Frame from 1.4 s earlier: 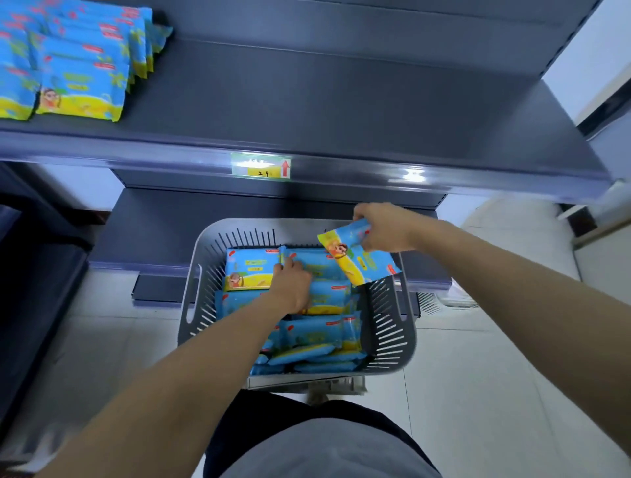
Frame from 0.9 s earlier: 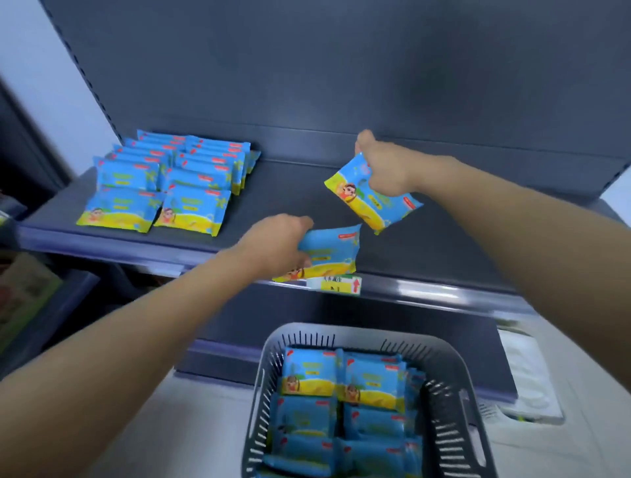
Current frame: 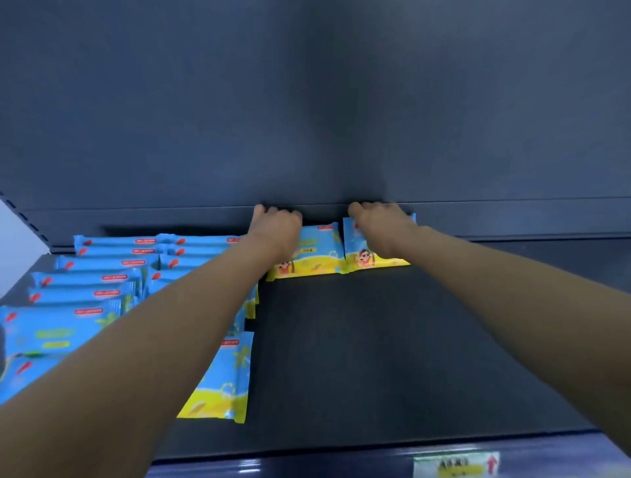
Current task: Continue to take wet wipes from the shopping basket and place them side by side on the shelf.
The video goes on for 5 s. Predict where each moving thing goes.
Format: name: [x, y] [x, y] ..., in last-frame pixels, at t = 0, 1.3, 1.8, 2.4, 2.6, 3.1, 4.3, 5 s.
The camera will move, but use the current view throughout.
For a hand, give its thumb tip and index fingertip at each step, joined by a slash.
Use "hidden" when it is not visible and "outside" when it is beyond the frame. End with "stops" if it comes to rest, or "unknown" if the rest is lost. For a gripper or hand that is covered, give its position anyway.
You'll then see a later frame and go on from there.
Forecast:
blue and yellow wet wipes pack: outside outside outside outside outside [322, 286] [300, 252] [300, 252]
blue and yellow wet wipes pack: outside outside outside outside [599, 463] [416, 280] [378, 248] [378, 248]
left hand: [291, 238]/[291, 221] outside outside outside outside/[443, 459] [306, 279]/[306, 261] outside/[537, 444] outside
right hand: [367, 237]/[358, 214] outside outside outside [614, 467]/[617, 445] [427, 270]/[413, 255] outside/[599, 428] outside

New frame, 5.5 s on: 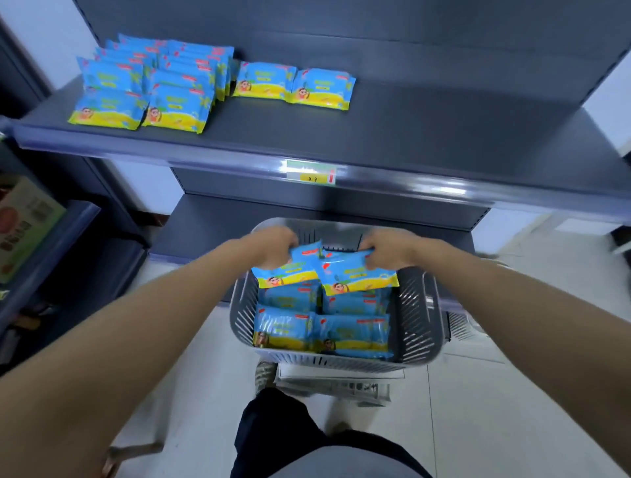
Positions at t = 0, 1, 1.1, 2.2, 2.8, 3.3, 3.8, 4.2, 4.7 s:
blue and yellow wet wipes pack: [291, 268] [262, 91] [266, 93] [258, 80] stops
blue and yellow wet wipes pack: [357, 274] [321, 97] [321, 97] [321, 86] stops
blue and yellow wet wipes pack: [284, 328] [284, 328] [284, 328] [284, 328] [290, 334] [293, 202] [247, 93] [259, 94] [252, 102]
blue and yellow wet wipes pack: [353, 335] [353, 335] [353, 335] [353, 335] [350, 338] [349, 199] [315, 106] [312, 100] [311, 99]
left hand: [287, 254]/[290, 251] [255, 88]/[266, 74] [256, 87]/[271, 72] [318, 231]/[324, 214] [276, 331]/[282, 315] [286, 206]/[284, 191] [246, 92]/[243, 82] [253, 98]/[258, 72] [271, 98]/[273, 67]
right hand: [368, 264]/[366, 265] [324, 98]/[333, 73] [322, 96]/[331, 70] [350, 225]/[350, 215] [359, 331]/[356, 324] [363, 192]/[354, 184] [332, 92]/[323, 81] [318, 104]/[322, 71] [334, 108]/[337, 81]

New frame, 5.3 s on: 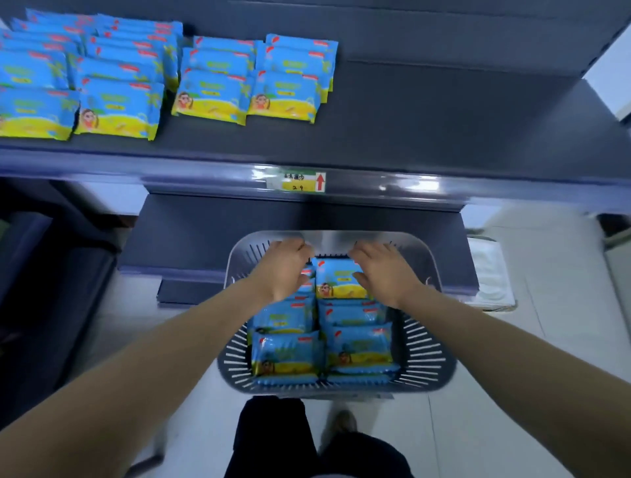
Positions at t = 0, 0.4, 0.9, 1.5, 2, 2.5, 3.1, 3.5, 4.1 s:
blue and yellow wet wipes pack: [283, 316] [287, 316] [294, 283] [202, 96] [219, 94] [209, 103] stops
blue and yellow wet wipes pack: [340, 279] [339, 283] [338, 219] [297, 98] [289, 93] [292, 108] stops
blue and yellow wet wipes pack: [286, 354] [286, 354] [286, 354] [286, 354] [286, 354] [286, 354] [286, 354] [288, 356] [287, 285]
blue and yellow wet wipes pack: [359, 347] [359, 347] [359, 347] [359, 347] [359, 347] [359, 347] [359, 347] [359, 349] [358, 263]
left hand: [308, 273]/[311, 252] [276, 310]/[278, 286] [292, 286]/[290, 264] [185, 93]/[184, 78] [210, 97]/[209, 59] [240, 92]/[237, 50] [309, 277]/[314, 252] [288, 346]/[288, 323] [280, 285]/[281, 266]
right hand: [357, 272]/[354, 254] [351, 288]/[351, 260] [356, 228]/[357, 207] [300, 91]/[292, 49] [284, 103]/[288, 49] [310, 119]/[313, 81] [347, 272]/[343, 252] [360, 341]/[354, 325] [358, 256]/[347, 245]

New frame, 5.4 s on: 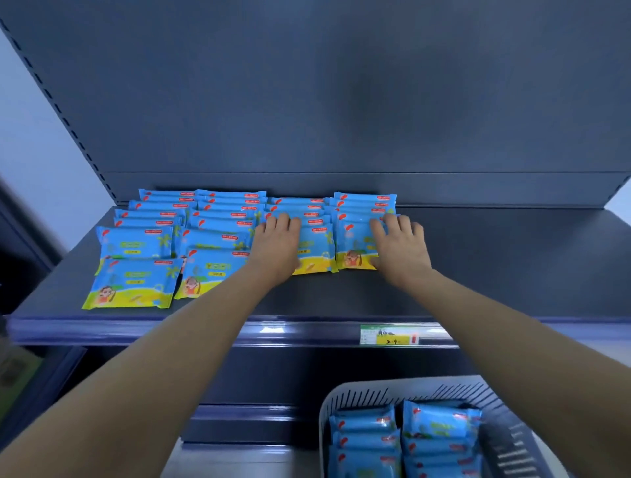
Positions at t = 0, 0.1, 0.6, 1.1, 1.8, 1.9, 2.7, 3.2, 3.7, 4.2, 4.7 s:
blue and yellow wet wipes pack: [365, 464] [365, 464] [365, 464] [365, 474] [366, 474] [366, 472] [314, 301] [298, 275] [303, 254] [295, 281] [295, 281]
blue and yellow wet wipes pack: outside outside outside outside outside outside [392, 270] [369, 262] [364, 256] [368, 262] [368, 262]
left hand: [297, 256]/[295, 219] [297, 265]/[297, 222] [402, 323]/[396, 281] [380, 467]/[375, 428] outside/[358, 462] outside/[361, 460] [297, 315]/[293, 294] [290, 279]/[290, 260] [288, 260]/[290, 225] [418, 355]/[416, 318] [387, 456]/[381, 420]
right hand: [376, 252]/[375, 221] [381, 255]/[381, 224] [443, 333]/[439, 308] outside/[442, 458] outside outside [404, 263]/[383, 242] [374, 267]/[363, 232] [378, 258]/[390, 225] [463, 367]/[457, 348] [458, 470]/[439, 439]

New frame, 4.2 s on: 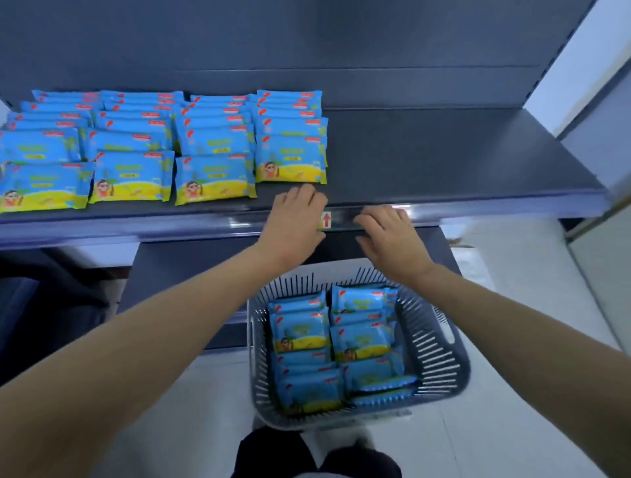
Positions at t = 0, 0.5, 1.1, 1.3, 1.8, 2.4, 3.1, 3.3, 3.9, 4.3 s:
blue and yellow wet wipes pack: [301, 330] [308, 332] [305, 333] [306, 321] [352, 164] [360, 110] [356, 104] [354, 112] stops
blue and yellow wet wipes pack: [361, 340] [361, 340] [357, 333] [362, 307] [426, 129] [429, 99] [404, 100] [410, 113] stops
left hand: [323, 229]/[322, 198] [309, 320]/[306, 297] [282, 331]/[288, 319] [291, 314]/[297, 307] [332, 159]/[337, 152] [348, 95]/[352, 90] [346, 105]/[343, 77] [349, 100]/[349, 72] [364, 225]/[360, 194] [308, 325]/[303, 298]
right hand: [361, 237]/[359, 223] [369, 327]/[358, 309] [372, 333]/[362, 319] [380, 303]/[373, 288] [441, 132]/[448, 110] [436, 90]/[432, 78] [419, 98]/[415, 79] [427, 93]/[422, 76] [395, 216]/[390, 200] [366, 319]/[357, 297]

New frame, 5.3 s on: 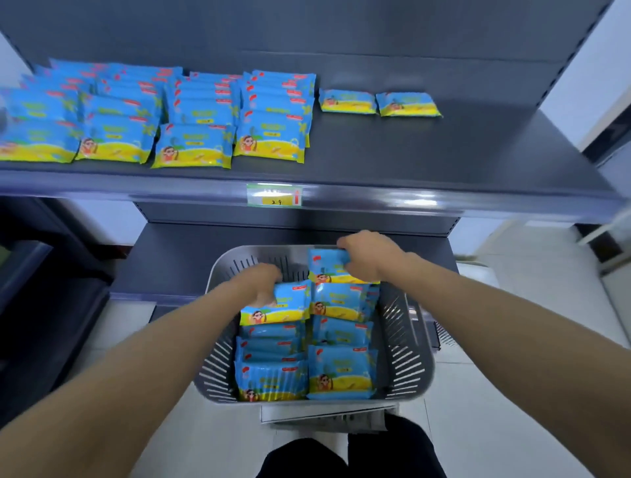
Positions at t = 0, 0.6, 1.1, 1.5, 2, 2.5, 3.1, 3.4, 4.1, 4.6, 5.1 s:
blue and yellow wet wipes pack: [277, 305] [361, 108] [345, 113] [349, 108] stops
blue and yellow wet wipes pack: [341, 266] [439, 96] [412, 109] stops
blue and yellow wet wipes pack: [271, 380] [271, 380] [271, 380] [271, 380] [271, 380] [271, 380] [273, 380] [286, 326] [360, 119] [356, 113] [364, 112]
blue and yellow wet wipes pack: [340, 372] [340, 372] [340, 372] [340, 372] [340, 372] [340, 372] [341, 370] [350, 307] [439, 119] [411, 103] [422, 116]
left hand: [274, 302]/[274, 285] [352, 97]/[353, 85] [347, 101]/[346, 82] [352, 93]/[350, 70] [349, 131]/[345, 94] [280, 337]/[279, 309] [269, 380]/[270, 363] [282, 326]/[282, 311] [360, 118]/[356, 104] [350, 108]/[348, 85] [353, 115]/[353, 83]
right hand: [352, 258]/[340, 249] [448, 92]/[449, 85] [418, 104]/[416, 90] [417, 93]/[409, 74] [376, 152]/[378, 123] [330, 339]/[323, 318] [346, 370]/[339, 345] [353, 302]/[351, 298] [443, 107]/[423, 93] [417, 109]/[408, 78] [402, 119]/[394, 99]

